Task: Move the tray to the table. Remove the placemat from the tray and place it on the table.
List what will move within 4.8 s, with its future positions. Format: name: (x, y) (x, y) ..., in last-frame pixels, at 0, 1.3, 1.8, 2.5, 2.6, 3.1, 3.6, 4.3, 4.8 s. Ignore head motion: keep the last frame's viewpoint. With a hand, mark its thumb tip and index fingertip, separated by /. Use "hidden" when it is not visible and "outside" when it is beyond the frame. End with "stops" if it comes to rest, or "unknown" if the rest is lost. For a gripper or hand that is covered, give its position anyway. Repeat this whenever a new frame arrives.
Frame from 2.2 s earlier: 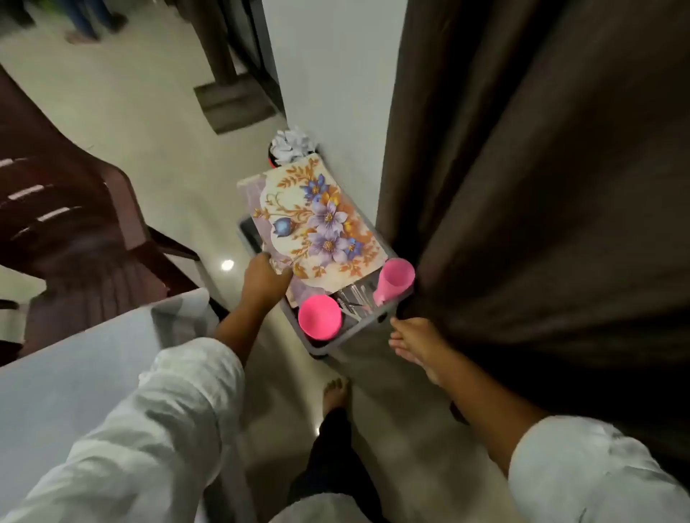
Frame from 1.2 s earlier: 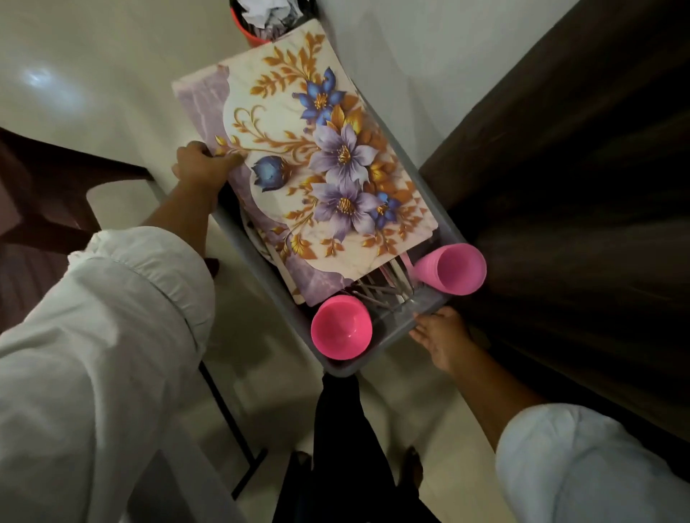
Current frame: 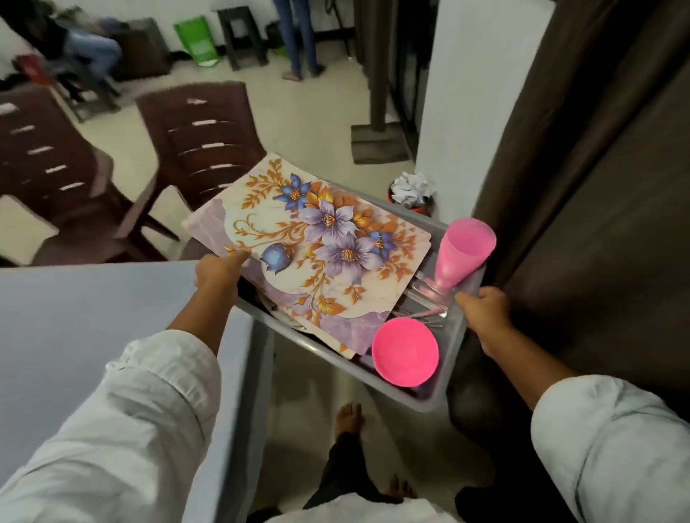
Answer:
grey plastic tray: (345, 291) (7, 372) outside outside outside outside stops
floral placemat: (310, 250) outside outside outside outside outside outside outside outside
left hand: (248, 245)/(229, 259) outside outside outside outside outside outside outside outside
right hand: (454, 300)/(462, 305) (49, 263)/(50, 262) (9, 262)/(6, 260) (2, 266)/(10, 259) outside outside outside outside outside

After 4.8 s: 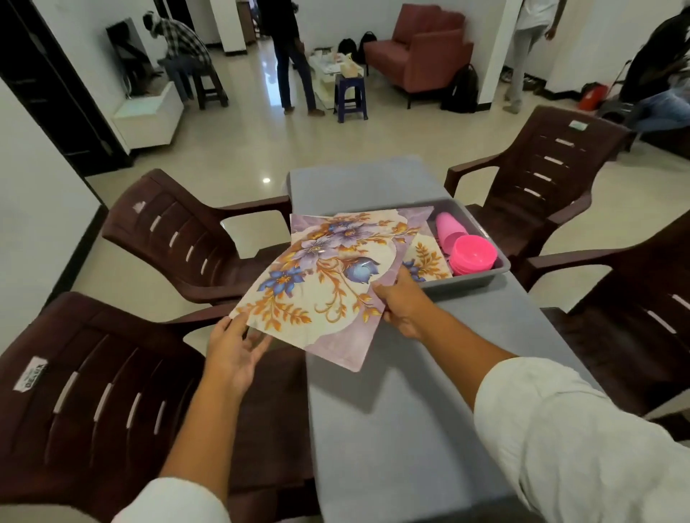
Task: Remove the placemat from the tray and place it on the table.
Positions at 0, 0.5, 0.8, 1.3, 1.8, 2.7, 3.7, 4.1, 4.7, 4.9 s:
floral placemat: (329, 278) (400, 397) (407, 432) (380, 405) (376, 398) (384, 400) stops
floral placemat: (404, 250) (404, 250) (404, 250) (404, 250) (404, 250) (404, 250) (365, 244) (367, 237) (388, 232) (456, 249)
left hand: (251, 311)/(245, 313) (330, 476)/(331, 475) (340, 508)/(340, 508) (339, 479)/(334, 478) (330, 467)/(322, 461) (334, 390)/(327, 387) (294, 270)/(297, 266) (289, 255)/(296, 245) (332, 286)/(320, 281) (409, 332)/(385, 317)
right hand: (362, 280)/(360, 261) (446, 414)/(439, 397) (456, 437)/(454, 435) (458, 444)/(468, 445) (449, 457)/(460, 442) (426, 389)/(437, 375) (391, 284)/(394, 297) (391, 276)/(392, 289) (414, 258)/(423, 248) (479, 279)/(486, 266)

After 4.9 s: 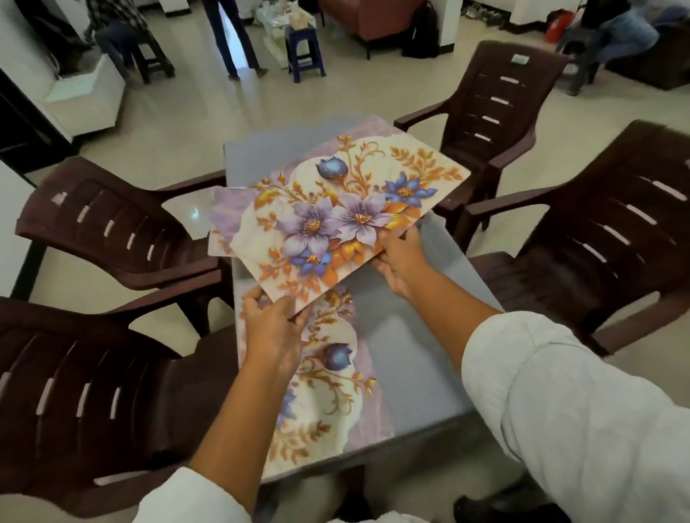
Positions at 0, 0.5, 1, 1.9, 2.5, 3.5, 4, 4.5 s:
floral placemat: (340, 205) (465, 338) (456, 352) (435, 317) (429, 320) stops
left hand: (294, 292)/(275, 281) (380, 369)/(372, 361) (383, 384)/(383, 382) (396, 363)/(385, 361) (327, 401)/(304, 374) (185, 371)/(175, 336) (166, 295)/(166, 272) (95, 299)/(107, 287)
right hand: (372, 232)/(383, 218) (530, 321)/(523, 327) (504, 324)/(499, 337) (469, 335)/(471, 305) (361, 367)/(371, 334) (198, 352)/(229, 323) (202, 292)/(226, 282) (106, 312)/(137, 310)

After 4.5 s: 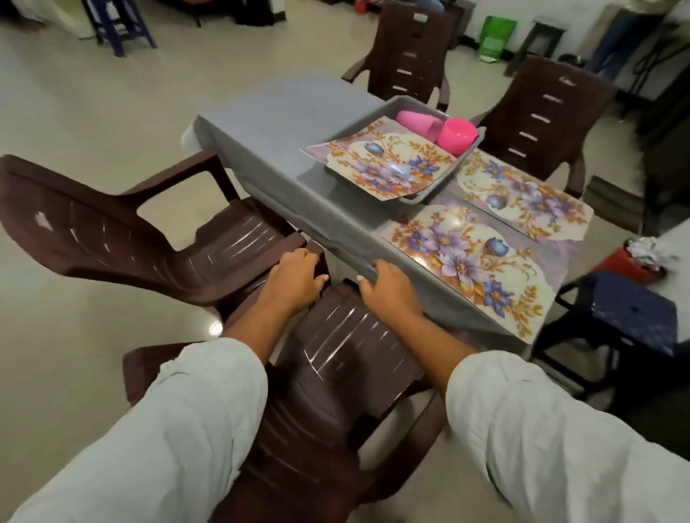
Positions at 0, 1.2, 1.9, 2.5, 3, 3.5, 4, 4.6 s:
floral placemat: (383, 160) (383, 160) (383, 160) (383, 160) (383, 160) (383, 160) (380, 158) (348, 113)
left hand: (326, 275)/(315, 264) (40, 214)/(51, 203) (116, 142)/(126, 141) (135, 128)/(147, 131) (197, 103)/(209, 108) (279, 114)/(285, 123) (309, 128)/(313, 137) (303, 99)/(303, 112)
right hand: (360, 276)/(374, 267) (58, 206)/(108, 208) (142, 153)/(167, 167) (138, 132)/(158, 146) (212, 117)/(222, 138) (302, 139)/(297, 164) (326, 160)/(323, 173) (295, 115)/(294, 112)

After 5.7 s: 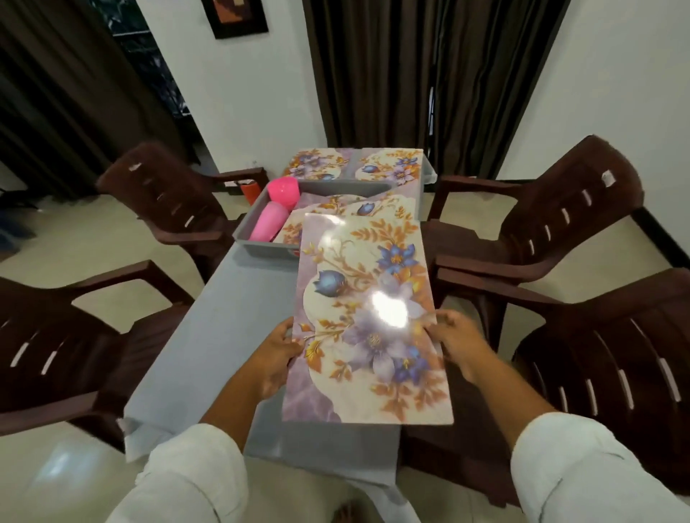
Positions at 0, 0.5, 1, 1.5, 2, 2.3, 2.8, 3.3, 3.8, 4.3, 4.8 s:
floral placemat: (364, 313) (343, 366) (349, 346) stops
floral placemat: (340, 210) (340, 210) (340, 210) (340, 210) (329, 211) (321, 200) (335, 170) (313, 244) (234, 323) (229, 334) (245, 332)
left hand: (313, 340)/(312, 325) (291, 379)/(288, 371) (309, 360)/(298, 364) (324, 282)/(312, 268) (331, 252)/(329, 254) (335, 237)/(339, 244) (331, 193)/(332, 196) (281, 250)/(285, 230) (190, 327)/(200, 329) (178, 342)/(177, 341) (185, 344)/(184, 336)
right hand: (424, 325)/(424, 320) (392, 379)/(398, 375) (395, 365)/(400, 363) (382, 258)/(399, 260) (397, 229)/(402, 235) (392, 201)/(390, 200) (376, 189)/(375, 190) (389, 252)/(370, 250) (283, 335)/(287, 330) (258, 361)/(270, 359) (252, 357)/(267, 351)

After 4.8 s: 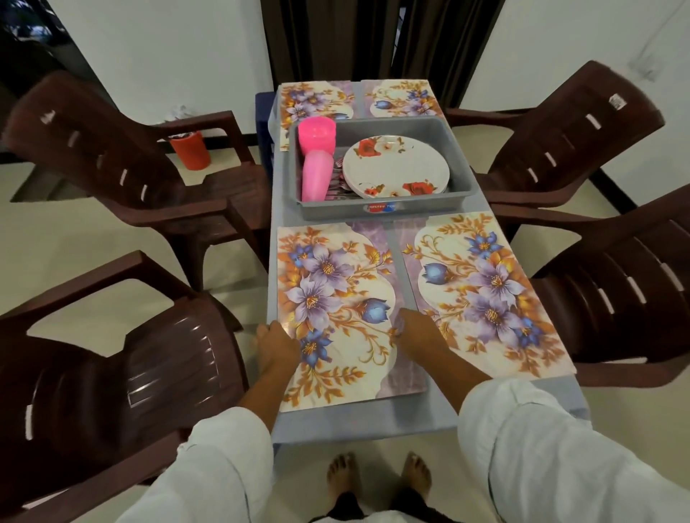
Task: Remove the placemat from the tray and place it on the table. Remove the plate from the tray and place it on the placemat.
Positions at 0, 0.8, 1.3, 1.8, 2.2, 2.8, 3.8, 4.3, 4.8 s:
floral placemat: (480, 293) (477, 293) (474, 294) (468, 295) (467, 304) stops
floral placemat: (345, 310) (339, 308) (326, 308) (323, 312) (339, 319) stops
white plate with red roses: (396, 167) (396, 167) (396, 167) (396, 167) (396, 167) (400, 161) (397, 161) (401, 148) (378, 214)
left hand: (292, 341)/(280, 333) (366, 370)/(352, 320) (363, 372)/(346, 325) (374, 365)/(352, 323) (389, 234)/(381, 238) (367, 183)/(355, 187) (363, 179)/(358, 182) (358, 173)/(357, 171) (322, 254)/(324, 247)
right hand: (391, 333)/(398, 323) (434, 348)/(436, 313) (430, 355)/(433, 320) (442, 353)/(437, 325) (455, 231)/(451, 239) (439, 175)/(448, 180) (437, 181)/(447, 186) (440, 171)/(447, 169) (435, 203)/(437, 197)

